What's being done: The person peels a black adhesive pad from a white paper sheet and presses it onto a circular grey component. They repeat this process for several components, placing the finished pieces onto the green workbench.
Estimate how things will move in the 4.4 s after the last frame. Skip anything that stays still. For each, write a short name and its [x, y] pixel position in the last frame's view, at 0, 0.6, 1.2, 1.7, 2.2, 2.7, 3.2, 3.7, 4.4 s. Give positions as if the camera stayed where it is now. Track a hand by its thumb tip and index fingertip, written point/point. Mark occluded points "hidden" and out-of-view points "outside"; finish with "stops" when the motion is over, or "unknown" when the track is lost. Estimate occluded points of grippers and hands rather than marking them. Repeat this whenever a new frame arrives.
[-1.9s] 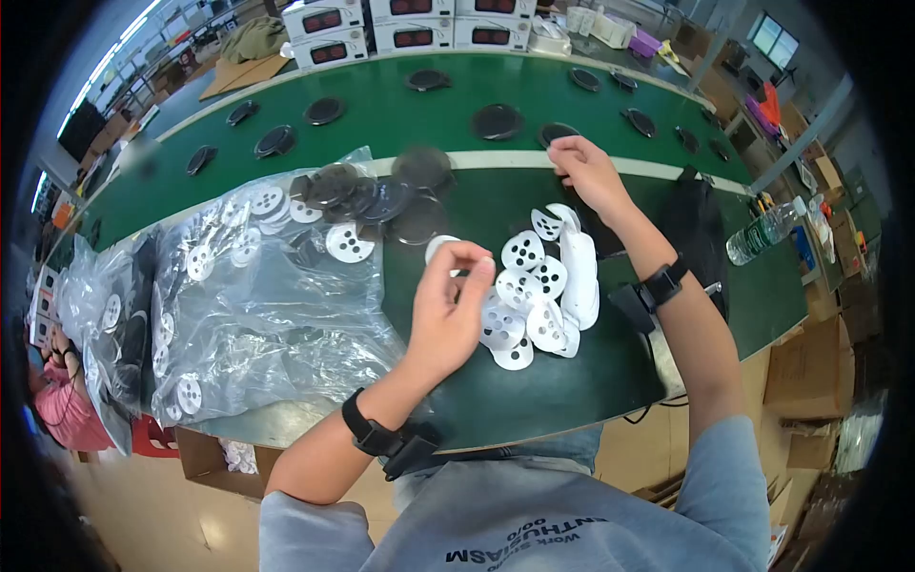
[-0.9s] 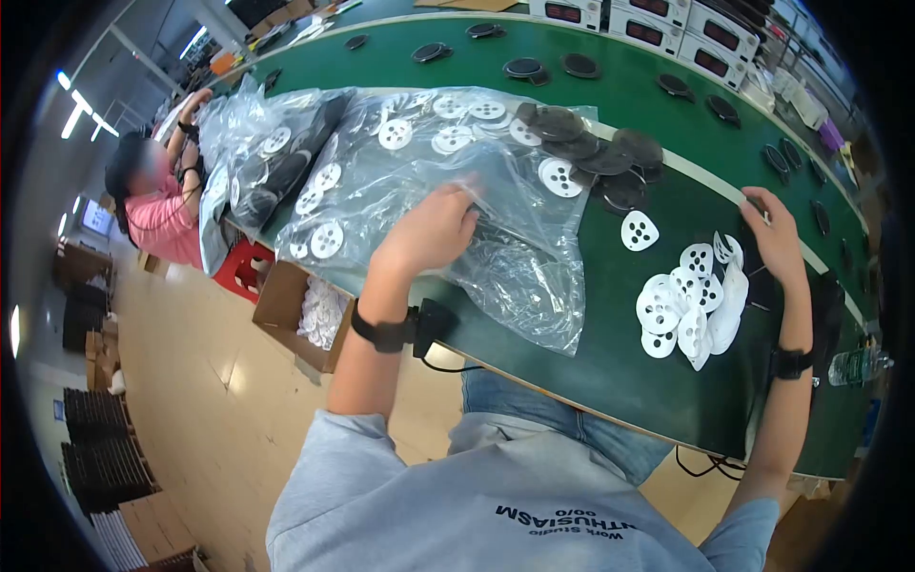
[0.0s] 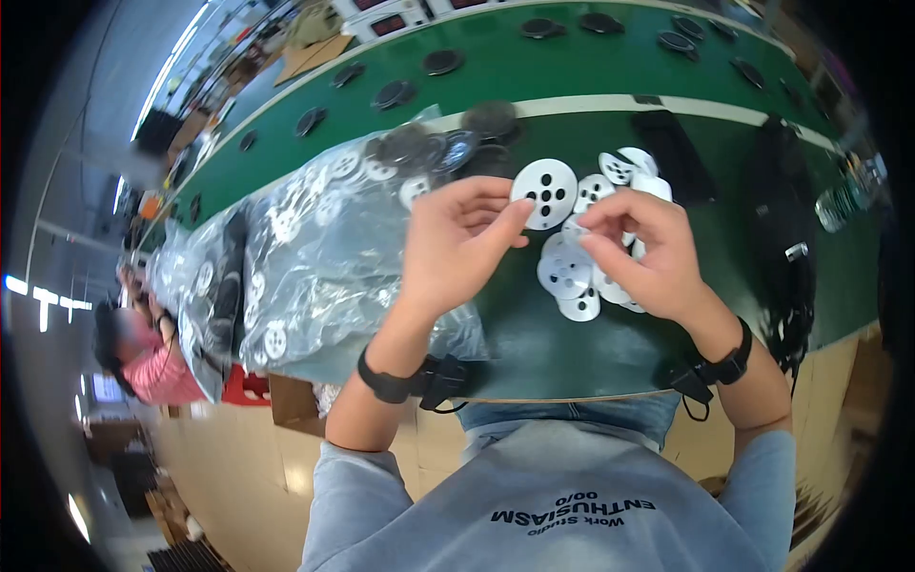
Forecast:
black adhesive pad: [543, 193] [574, 195] [575, 200] [578, 205] [578, 207] [577, 205] [542, 186] [573, 224] [600, 187]
white backing paper: [543, 193] [575, 195] [576, 200] [579, 206] [578, 206] [578, 204] [636, 190] hidden hidden
left hand: [527, 205]/[526, 193] [568, 231]/[571, 214] [569, 237]/[571, 221] [573, 243]/[573, 228] [574, 245]/[574, 228] [575, 243]/[575, 227] [510, 194]/[528, 189] [559, 230]/[569, 216] [477, 198]/[484, 187]
right hand: [589, 243]/[585, 224] [591, 228]/[587, 210] [592, 231]/[590, 218] [596, 236]/[594, 227] [596, 236]/[594, 227] [596, 236]/[596, 227] [645, 197]/[655, 189] [579, 257]/[583, 227] [594, 225]/[610, 183]

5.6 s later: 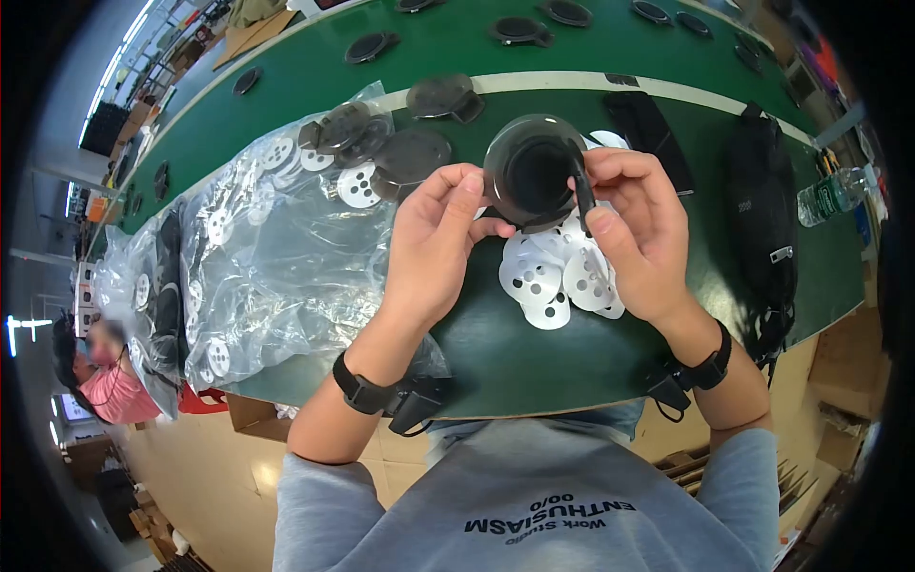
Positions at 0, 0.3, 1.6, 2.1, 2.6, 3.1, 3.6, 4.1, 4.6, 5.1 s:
black adhesive pad: [582, 196] [589, 176] [579, 181] [554, 197] stops
circular grey component: [415, 157] [415, 157] [416, 189] [517, 200] [534, 193] [544, 194] stops
grey component with black pad: [535, 170] [510, 138] [569, 63] stops
left hand: [472, 176]/[495, 176] [449, 141]/[475, 140] [419, 187]/[394, 147] [519, 225]/[505, 150] [533, 250]/[510, 152] [550, 262]/[522, 161] stops
right hand: [586, 219]/[597, 169] [595, 211]/[602, 164] [583, 221]/[593, 179] [565, 236]/[583, 190] [572, 220]/[589, 180] [553, 230]/[583, 190] [551, 231]/[585, 189] [550, 233]/[587, 190] [550, 234]/[584, 192] [546, 235]/[569, 191]

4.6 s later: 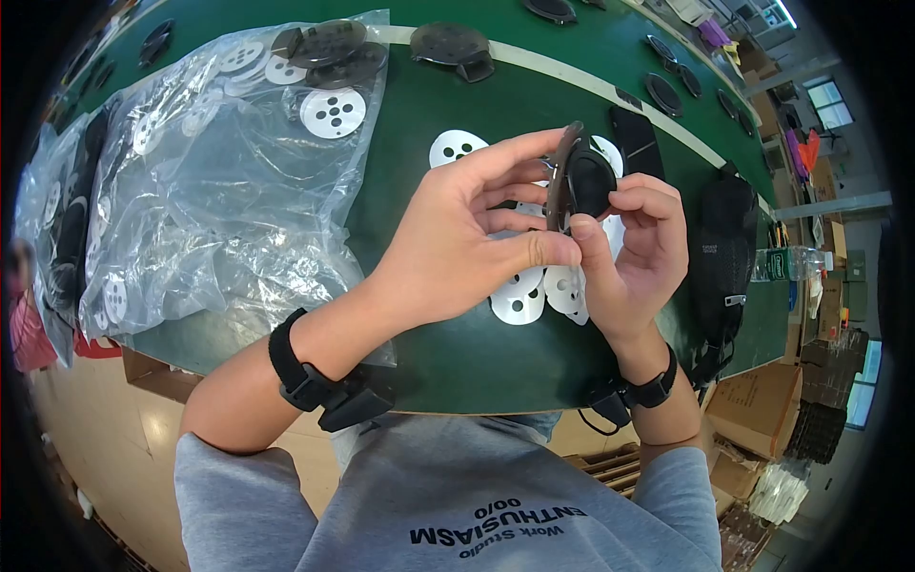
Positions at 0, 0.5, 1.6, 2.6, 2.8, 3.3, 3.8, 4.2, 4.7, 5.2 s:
black adhesive pad: [590, 182] [588, 184] [560, 188] [576, 194] [574, 205] [572, 210] [584, 220] [620, 248] [590, 188] [593, 183]
circular grey component: [566, 179] [567, 180] [558, 184] [579, 188] [567, 195] [574, 192] [585, 203] [536, 152] [556, 173] [569, 195]
left hand: [575, 262]/[560, 136] [568, 260]/[561, 141] [551, 192]/[554, 142] [555, 203]/[562, 139] [550, 222]/[559, 168] [556, 211]/[564, 169] [562, 205]/[572, 174] [499, 137]/[496, 126] [538, 177]/[536, 138] [567, 220]/[559, 172]
right hand: [565, 225]/[617, 194] [560, 225]/[602, 188] [563, 222]/[595, 179] [570, 217]/[600, 167] [581, 224]/[603, 188] [585, 231]/[612, 206] [552, 252]/[617, 195] [568, 268]/[656, 216] [585, 243]/[625, 155] [604, 204]/[634, 159]

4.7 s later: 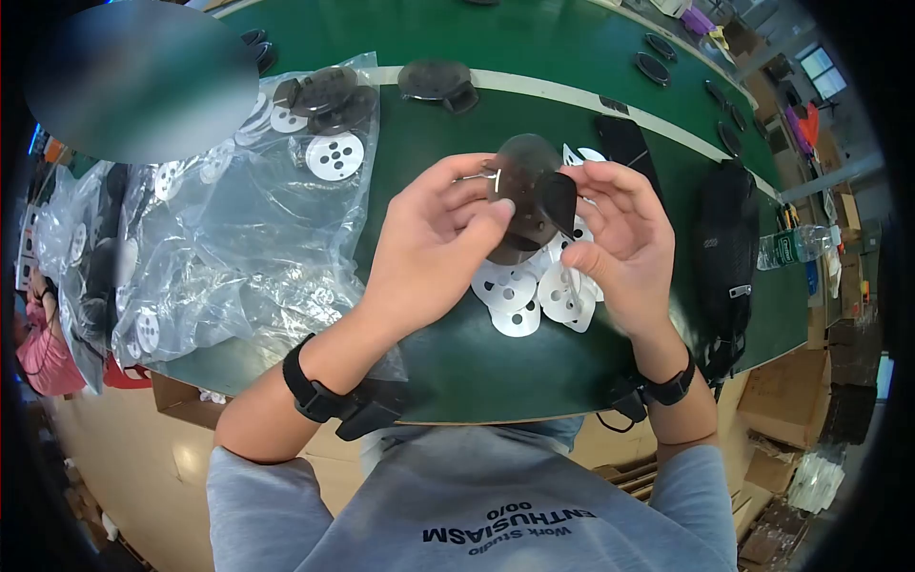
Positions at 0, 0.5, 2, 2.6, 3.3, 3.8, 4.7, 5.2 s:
black adhesive pad: [559, 203] [565, 197] [562, 208] [561, 209] [542, 205] [550, 237] hidden hidden
circular grey component: [526, 193] [539, 212] [558, 202] [556, 204] [541, 203] [548, 235] hidden hidden
left hand: [508, 200]/[507, 163] [535, 235]/[530, 191] [523, 223]/[530, 202] [525, 224]/[529, 202] [521, 225]/[514, 194] [524, 228]/[530, 215] [268, 228]/[263, 183] [323, 171]/[309, 169]
right hand: [559, 254]/[589, 167] [578, 215]/[602, 168] [540, 254]/[582, 197] [544, 255]/[581, 204] [564, 235]/[591, 208] [577, 214]/[577, 224] [605, 179]/[579, 157] [597, 186]/[570, 172]

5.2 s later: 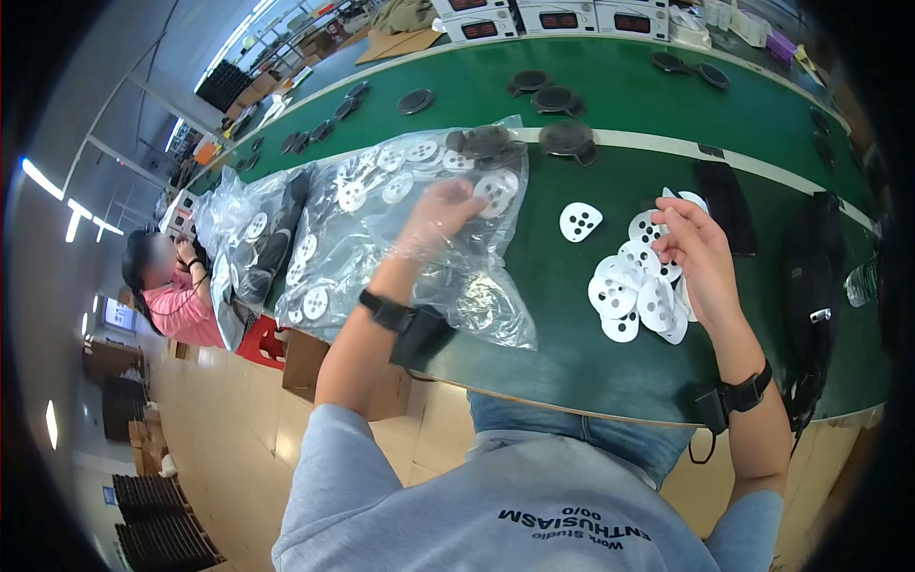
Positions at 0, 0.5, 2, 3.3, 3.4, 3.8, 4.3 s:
black adhesive pad: [495, 192] [529, 202] [644, 227] [635, 240] [619, 212] [643, 230] [659, 218]
white backing paper: [495, 192] [529, 202] [644, 228] [651, 236] [679, 213] hidden hidden
left hand: [485, 204]/[474, 202] [497, 200]/[510, 204] [629, 260]/[632, 250] [615, 248]/[613, 245] [588, 216]/[590, 224] [614, 234]/[615, 242] [533, 189]/[524, 166]
right hand: [671, 212]/[657, 205] [645, 256]/[645, 249] [650, 260]/[651, 248] [658, 257]/[661, 251] [699, 226]/[698, 221] [660, 248]/[660, 230] [669, 238]/[673, 210]

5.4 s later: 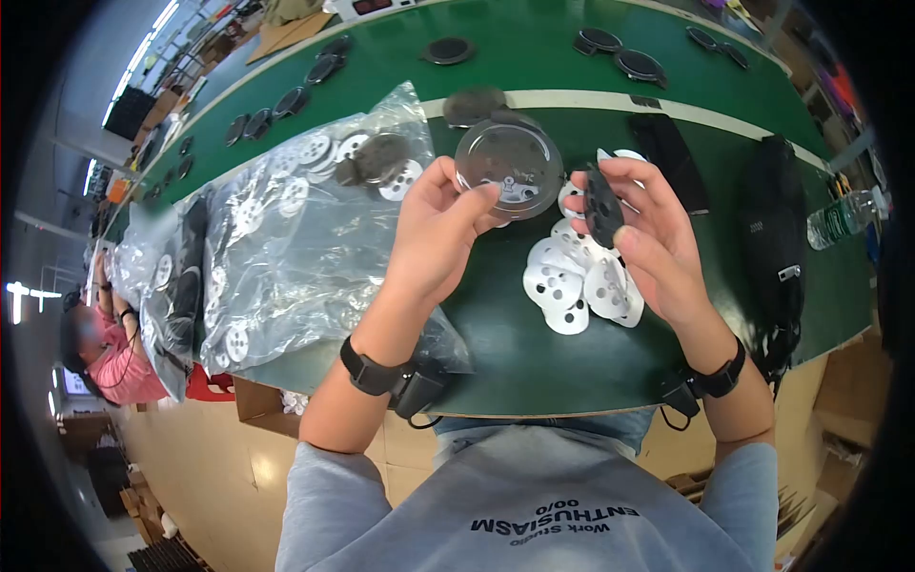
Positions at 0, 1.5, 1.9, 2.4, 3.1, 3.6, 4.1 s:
black adhesive pad: [602, 206] hidden [600, 191] [570, 214] [649, 14] stops
circular grey component: [508, 167] [578, 198] [584, 194] [568, 213] [649, 14] stops
left hand: [491, 185]/[485, 171] [572, 266]/[550, 178] [570, 265]/[553, 178] [551, 226]/[541, 187] [265, 283]/[280, 312] [353, 212]/[336, 161] [392, 202]/[379, 166]

